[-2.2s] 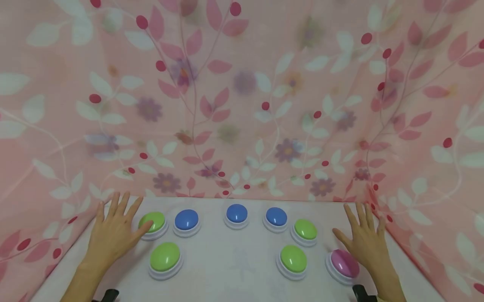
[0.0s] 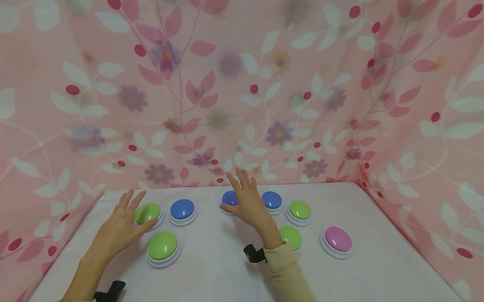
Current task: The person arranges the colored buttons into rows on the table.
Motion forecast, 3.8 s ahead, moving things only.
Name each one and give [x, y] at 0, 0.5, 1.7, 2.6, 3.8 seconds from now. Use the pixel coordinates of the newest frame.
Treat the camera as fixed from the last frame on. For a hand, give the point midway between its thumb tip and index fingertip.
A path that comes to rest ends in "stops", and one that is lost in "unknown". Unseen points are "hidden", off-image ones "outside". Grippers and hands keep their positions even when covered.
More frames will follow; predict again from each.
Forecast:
blue button with white base: [182, 211] [182, 211] [181, 210] [182, 210] [201, 216]
left hand: [148, 206] [158, 205] [175, 210] [178, 212] [196, 220]
right hand: [222, 190] [198, 194] [183, 209] [183, 209] [203, 216]

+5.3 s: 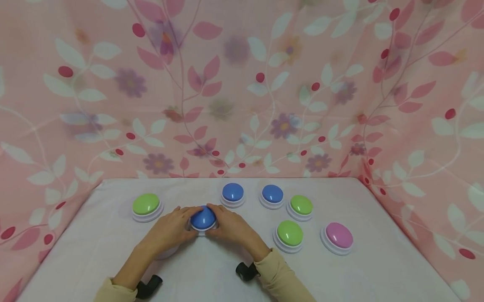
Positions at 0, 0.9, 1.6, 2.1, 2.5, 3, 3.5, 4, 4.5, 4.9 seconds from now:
green button with white base: [147, 206] [147, 206] [147, 206] [147, 206] [147, 205] [147, 205] [147, 202] [152, 199] [161, 192] [171, 193]
left hand: [197, 223] [162, 199] [146, 200] [144, 207] [146, 207] [146, 207] [146, 205] [149, 200] [156, 195] [165, 194]
right hand: [204, 221] [179, 206] [155, 202] [151, 208] [151, 208] [151, 207] [151, 205] [155, 199] [162, 193] [172, 192]

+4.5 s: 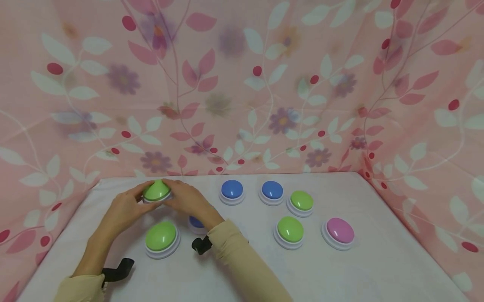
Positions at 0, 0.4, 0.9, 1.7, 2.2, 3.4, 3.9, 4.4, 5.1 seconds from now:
green button with white base: [157, 192] [167, 192] [183, 188] [220, 193] [232, 203] [235, 215] stops
left hand: [153, 194] [162, 194] [179, 191] [216, 199] [227, 210] [230, 220] stops
right hand: [160, 192] [170, 191] [187, 187] [224, 193] [234, 203] [239, 214] [239, 217] [238, 217] [236, 215]

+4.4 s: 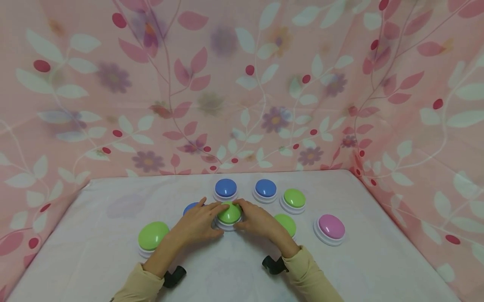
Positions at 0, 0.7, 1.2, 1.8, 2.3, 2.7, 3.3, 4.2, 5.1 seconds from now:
green button with white base: [154, 238] [154, 238] [154, 238] [154, 238] [154, 238] [155, 237] [153, 238] [153, 237] [158, 225]
left hand: [224, 221] [222, 219] [214, 213] [187, 214] [163, 224] [157, 232] [157, 237] [157, 238] [159, 225]
right hand: [232, 216] [230, 213] [222, 209] [192, 216] [173, 224] [159, 233] [155, 242] [155, 245] [159, 230]

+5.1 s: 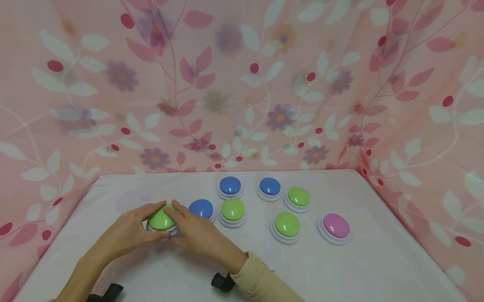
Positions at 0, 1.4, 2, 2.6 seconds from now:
green button with white base: [163, 220] [215, 201] [241, 198] [257, 200]
left hand: [164, 221] [212, 203] [239, 201] [255, 202]
right hand: [164, 225] [216, 205] [242, 203] [258, 204]

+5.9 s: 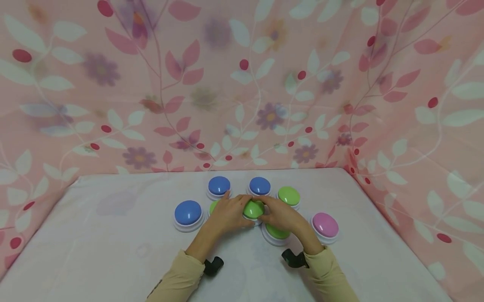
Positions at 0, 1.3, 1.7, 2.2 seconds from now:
left hand: [251, 212] [269, 206] [284, 204] [291, 207]
right hand: [254, 210] [276, 192] [288, 191] [290, 196]

